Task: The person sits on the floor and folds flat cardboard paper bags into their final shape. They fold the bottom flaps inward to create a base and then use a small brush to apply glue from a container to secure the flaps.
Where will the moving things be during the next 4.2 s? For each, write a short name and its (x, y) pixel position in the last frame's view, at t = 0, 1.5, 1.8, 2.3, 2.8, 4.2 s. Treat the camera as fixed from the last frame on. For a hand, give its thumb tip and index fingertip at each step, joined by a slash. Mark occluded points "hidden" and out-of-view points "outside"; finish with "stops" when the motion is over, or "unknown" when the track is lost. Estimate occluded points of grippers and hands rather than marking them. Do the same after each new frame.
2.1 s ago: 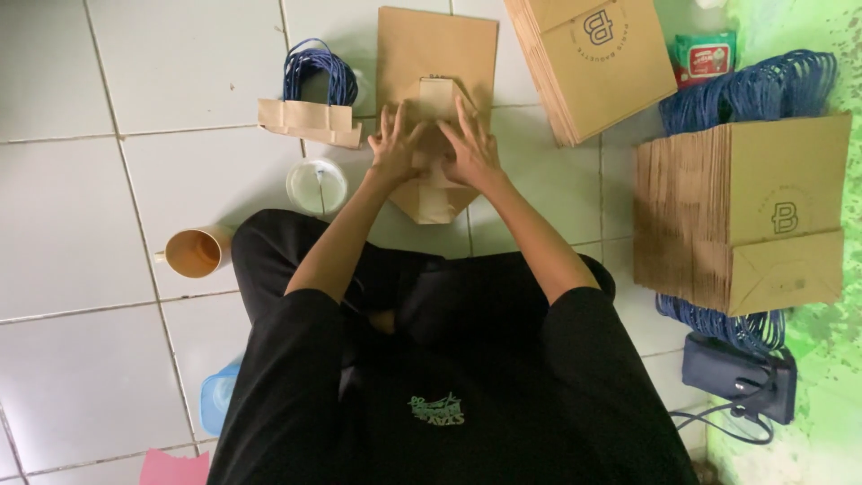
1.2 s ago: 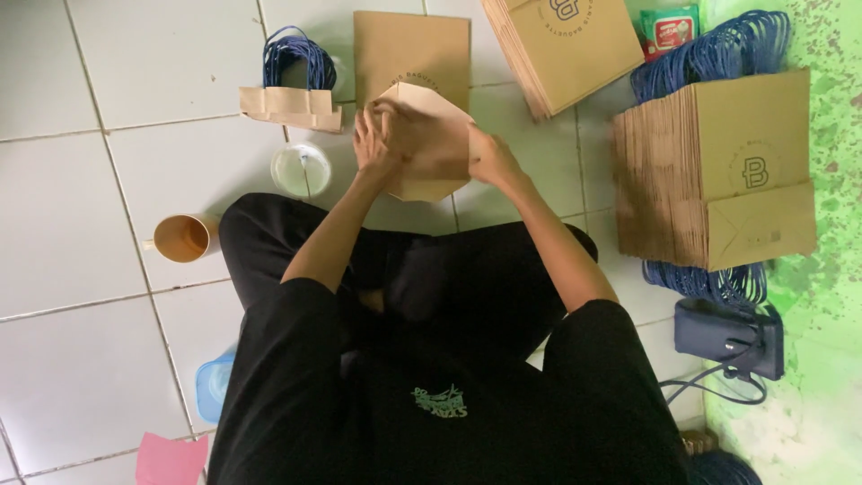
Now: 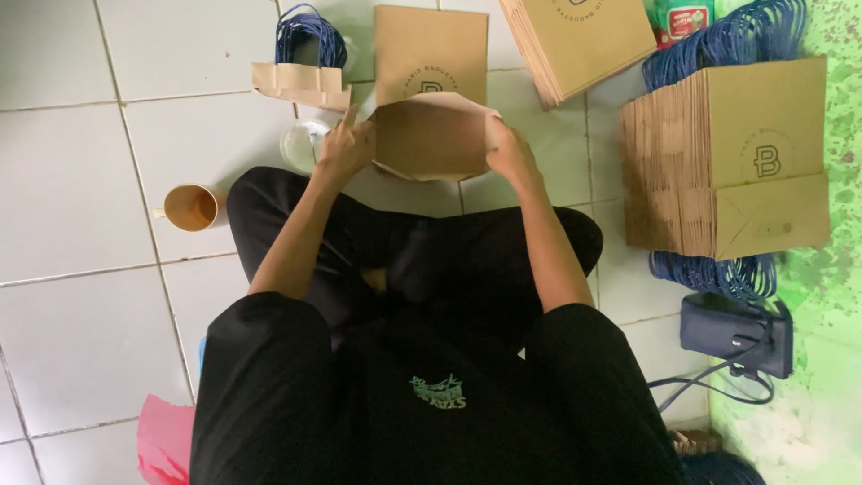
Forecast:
brown paper bag with folded base: (431, 97) (430, 108) (430, 108) (430, 108) (430, 108) (422, 114)
small glue brush: (312, 140) (312, 140) (316, 145) (326, 123) (329, 131) (428, 117)
left hand: (373, 142)/(371, 131) (303, 156)/(302, 151) (305, 154)/(307, 149) (307, 158)/(309, 155) (308, 159)/(309, 163) (411, 191)/(415, 185)
right hand: (493, 150)/(490, 118) (334, 169)/(323, 165) (329, 154)/(323, 151) (333, 119)/(333, 118) (337, 126)/(340, 126) (444, 104)/(448, 101)

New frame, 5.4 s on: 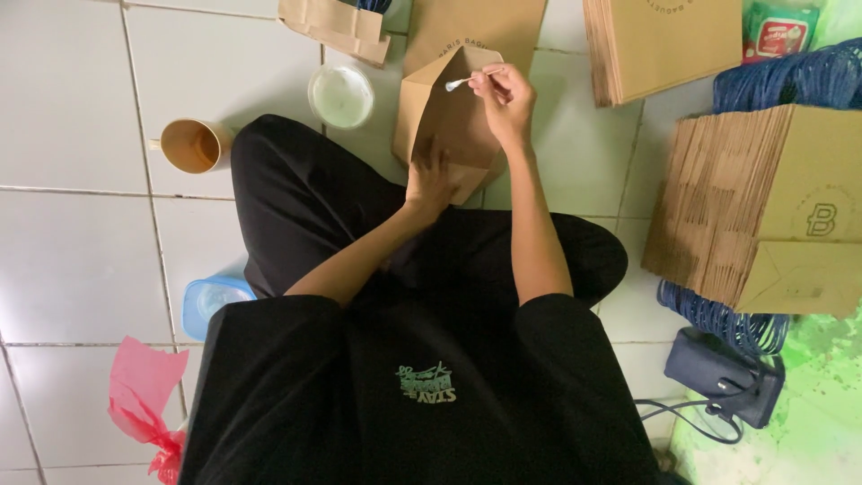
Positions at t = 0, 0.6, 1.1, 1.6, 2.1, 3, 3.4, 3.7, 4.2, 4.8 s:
small glue brush: (463, 82) (456, 88) (420, 110) (422, 105) (427, 102) (461, 126) (464, 126) (460, 122) (470, 118) (527, 104)
left hand: (460, 185)/(445, 148) (457, 182)/(442, 152) (453, 183)/(421, 162) (444, 201)/(413, 167) (443, 203)/(419, 165) (440, 196)/(428, 160) (432, 194)/(426, 160) (432, 193)/(427, 159) (430, 194)/(426, 160) (482, 150)/(491, 145)
right hand: (478, 75)/(481, 71) (470, 80)/(472, 77) (425, 105)/(423, 105) (426, 104)/(426, 104) (427, 105)/(428, 104) (466, 120)/(466, 123) (468, 116)/(468, 122) (467, 113)/(466, 120) (489, 111)/(486, 115) (549, 110)/(555, 108)

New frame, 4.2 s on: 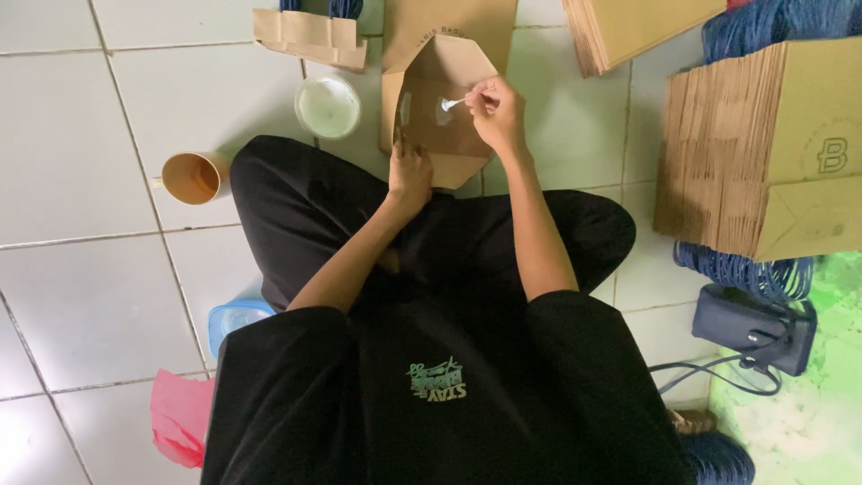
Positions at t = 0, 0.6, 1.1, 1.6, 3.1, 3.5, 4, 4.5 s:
small glue brush: (458, 102) (513, 78) (514, 78) (518, 79) (478, 116) stops
left hand: (430, 185)/(421, 152) (475, 132)/(483, 126) (469, 135)/(474, 133) (471, 129)/(470, 122) (448, 159)/(452, 152) stops
right hand: (476, 92)/(473, 96) (535, 80)/(541, 77) (537, 82)/(543, 79) (541, 82)/(545, 79) (474, 96)/(475, 91) (470, 90)/(465, 85) (474, 87)/(479, 87) (473, 78)/(472, 76)

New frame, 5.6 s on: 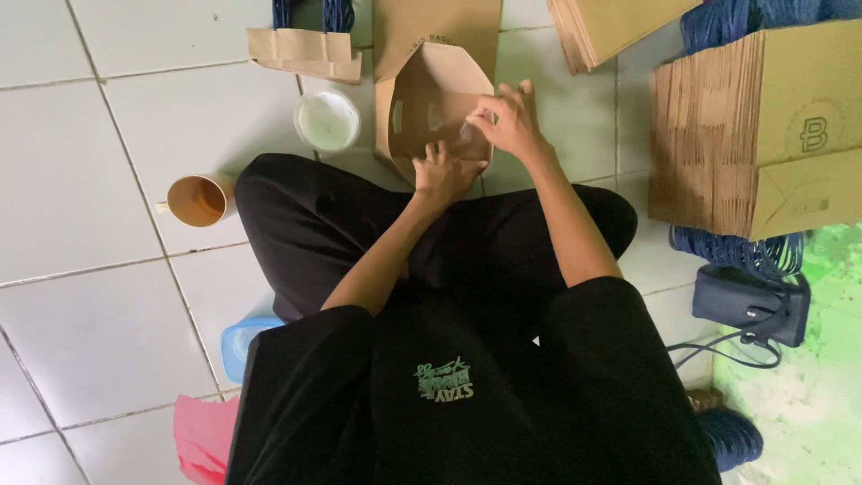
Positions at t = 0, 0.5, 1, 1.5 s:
small glue brush: (469, 123) (471, 124) (463, 120) (418, 126)
left hand: (487, 164)/(450, 152) (486, 162)/(452, 148) (484, 171)/(445, 143) (474, 193)/(448, 153)
right hand: (467, 115)/(481, 121) (466, 119)/(481, 128) (462, 117)/(477, 124) (420, 124)/(429, 121)

